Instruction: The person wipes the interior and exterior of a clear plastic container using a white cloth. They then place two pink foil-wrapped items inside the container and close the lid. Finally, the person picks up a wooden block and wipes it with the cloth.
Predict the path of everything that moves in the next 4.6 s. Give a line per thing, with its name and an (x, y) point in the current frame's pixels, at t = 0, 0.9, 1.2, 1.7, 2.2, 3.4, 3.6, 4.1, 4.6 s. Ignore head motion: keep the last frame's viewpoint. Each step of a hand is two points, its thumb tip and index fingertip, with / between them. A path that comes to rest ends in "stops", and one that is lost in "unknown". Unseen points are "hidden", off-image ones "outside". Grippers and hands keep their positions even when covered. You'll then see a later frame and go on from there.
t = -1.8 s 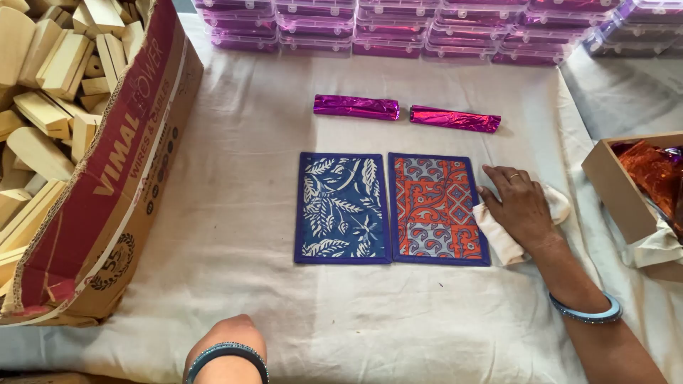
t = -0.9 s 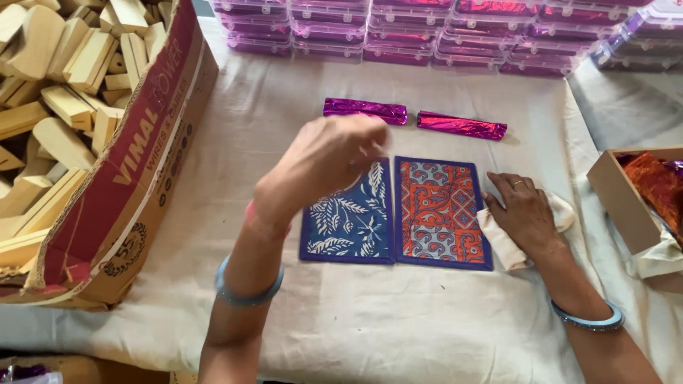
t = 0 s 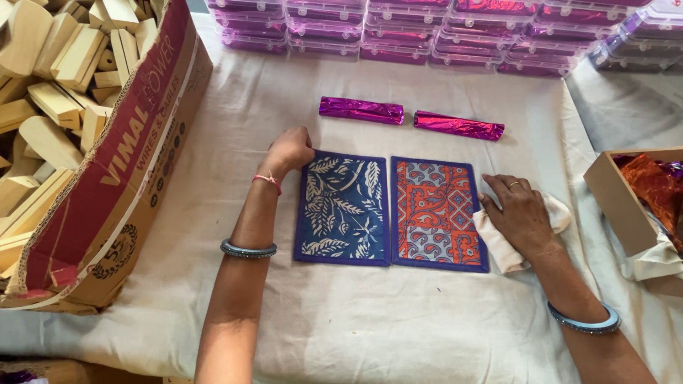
white cloth: (519, 234) (518, 237) (516, 236) (534, 222) stops
left hand: (305, 149)/(308, 147) (310, 145)/(315, 140) (351, 146)/(350, 138) (380, 171)/(377, 152) (381, 176)/(378, 152) stops
right hand: (482, 199)/(486, 177) (476, 201)/(480, 182) (470, 201)/(477, 185) (443, 278)/(425, 234) (440, 271)/(427, 244) (416, 172)/(429, 150) (412, 175)/(427, 153) (411, 178)/(426, 157) (415, 177)/(419, 155)

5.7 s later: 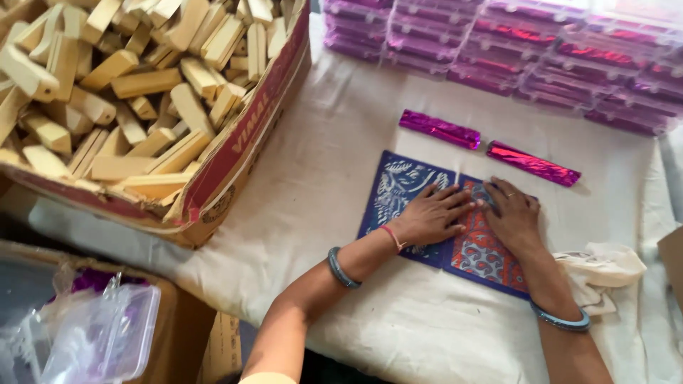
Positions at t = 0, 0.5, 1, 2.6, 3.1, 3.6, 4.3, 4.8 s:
clear plastic hinged container: hidden hidden hidden hidden hidden outside (477, 199) (472, 231)
left hand: (464, 229)/(475, 201) (300, 289)/(315, 248) outside unknown
right hand: (479, 205)/(483, 184) (478, 207)/(483, 187) (480, 200)/(486, 185) (480, 206)/(484, 187) (481, 208)/(486, 189) (481, 206)/(486, 188) (565, 274)/(600, 240) (599, 266)/(612, 248)

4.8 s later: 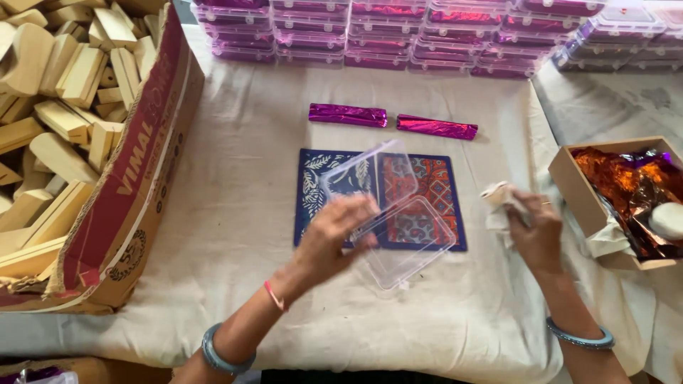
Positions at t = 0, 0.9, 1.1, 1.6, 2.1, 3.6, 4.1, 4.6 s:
white cloth: (502, 209) (385, 166) (392, 160) (378, 169) (367, 196) (368, 206) (365, 191) (395, 179)
clear plastic hinged container: (386, 215) (395, 204) (394, 201) (395, 202) (395, 206) (399, 207) (399, 187) (381, 191)
left hand: (376, 241)/(376, 209) (357, 182)/(359, 168) (364, 185)/(365, 168) (353, 180)/(360, 166) (347, 178)/(353, 168) (364, 187)/(358, 164) (361, 185)/(357, 168) (351, 177)/(351, 177)
right hand: (506, 209)/(511, 191) (364, 180)/(366, 165) (392, 159)/(398, 157) (379, 164)/(386, 158) (370, 218)/(360, 214) (365, 210)/(371, 201) (358, 229)/(349, 212) (410, 190)/(411, 172)

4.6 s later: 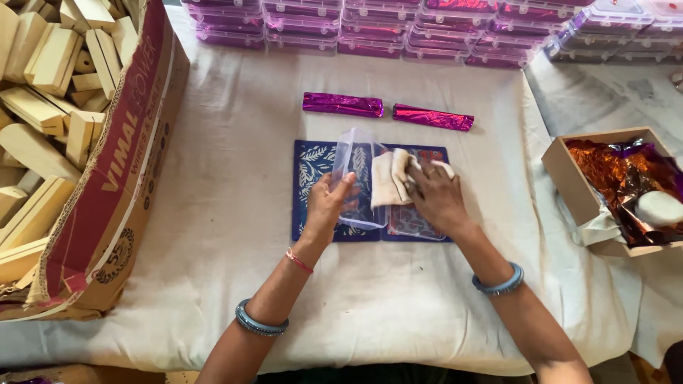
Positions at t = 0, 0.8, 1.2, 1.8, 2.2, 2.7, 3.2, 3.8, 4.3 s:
white cloth: (399, 177) (406, 170) (392, 178) (383, 178) (373, 167) (377, 205) (355, 188) (386, 214) (393, 205)
clear plastic hinged container: (382, 189) (384, 187) (382, 188) (389, 188) (393, 186) (403, 194) (394, 179) (398, 174) (404, 169)
left hand: (352, 174)/(350, 174) (356, 179)/(351, 174) (357, 180)/(353, 175) (358, 182)/(341, 159) (367, 191)/(345, 156) (363, 187)/(346, 163) (356, 181)/(337, 149) (331, 164)/(319, 137) (363, 186)/(354, 165)
right hand: (410, 187)/(412, 169) (417, 184)/(415, 169) (401, 191)/(403, 176) (386, 182)/(381, 157) (367, 168)/(375, 150) (374, 208)/(379, 201) (362, 190)/(352, 173) (383, 234)/(372, 231) (400, 214)/(382, 188)

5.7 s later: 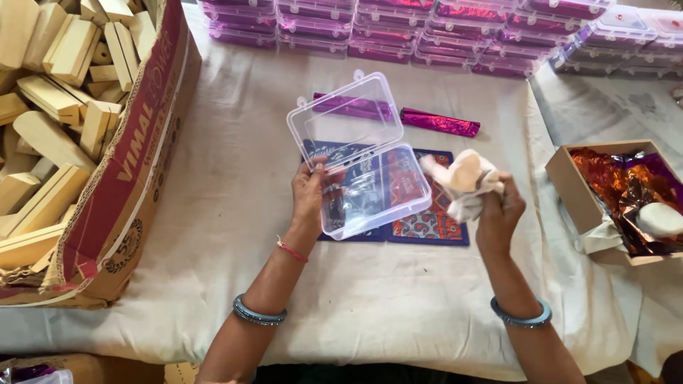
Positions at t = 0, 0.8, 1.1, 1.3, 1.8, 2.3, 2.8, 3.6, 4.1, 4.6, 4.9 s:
white cloth: (465, 181) (392, 220) (381, 215) (416, 202) (444, 181) (430, 182) (436, 184) (411, 199) (372, 235) (422, 178) (412, 192)
clear plastic hinged container: (361, 160) (396, 207) (390, 197) (380, 180) (382, 175) (360, 158) (368, 159) (338, 160) (351, 152) (371, 155) (420, 176)
left hand: (321, 163)/(326, 160) (360, 182)/(365, 185) (358, 178)/(364, 175) (345, 171)/(347, 174) (348, 173)/(357, 163) (327, 169)/(334, 156) (334, 168)/(342, 158) (335, 168)/(329, 153) (360, 180)/(335, 150) (359, 177)/(360, 155) (386, 211)/(397, 173)
right hand: (485, 186)/(480, 186) (419, 182)/(396, 181) (412, 191)/(392, 189) (440, 182)/(419, 173) (447, 182)/(441, 173) (426, 190)/(436, 167) (428, 197)/(433, 177) (408, 207)/(413, 187) (378, 235)/(366, 223) (421, 189)/(434, 165) (402, 190)/(405, 173)

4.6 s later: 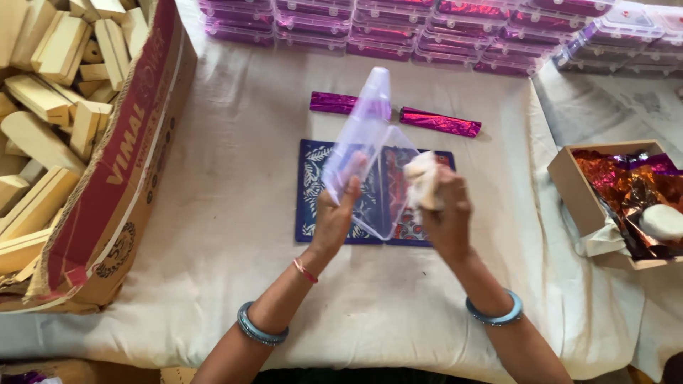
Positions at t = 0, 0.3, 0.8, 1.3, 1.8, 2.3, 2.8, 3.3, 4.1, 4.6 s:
white cloth: (424, 181) (413, 196) (396, 221) (381, 243) (375, 240) (504, 170) (380, 206) (418, 161) (424, 182) (457, 184)
clear plastic hinged container: (370, 158) (421, 180) (430, 191) (416, 183) (389, 176) (410, 199) (409, 189) (400, 199) (404, 199) (409, 182)
left hand: (358, 181)/(359, 158) (386, 216)/(396, 178) (389, 219)/(402, 182) (384, 210)/(392, 176) (361, 186)/(368, 180) (390, 254)/(393, 189) (385, 240)/(359, 163) (391, 241)/(367, 168) (392, 236)/(362, 174) (385, 209)/(355, 159)
right hand: (422, 193)/(436, 169) (403, 193)/(406, 177) (405, 196)/(411, 179) (384, 253)/(369, 231) (384, 245)/(370, 234) (511, 167)/(515, 160) (386, 226)/(378, 196) (422, 177)/(414, 152) (423, 197)/(428, 175) (461, 180)/(459, 171)

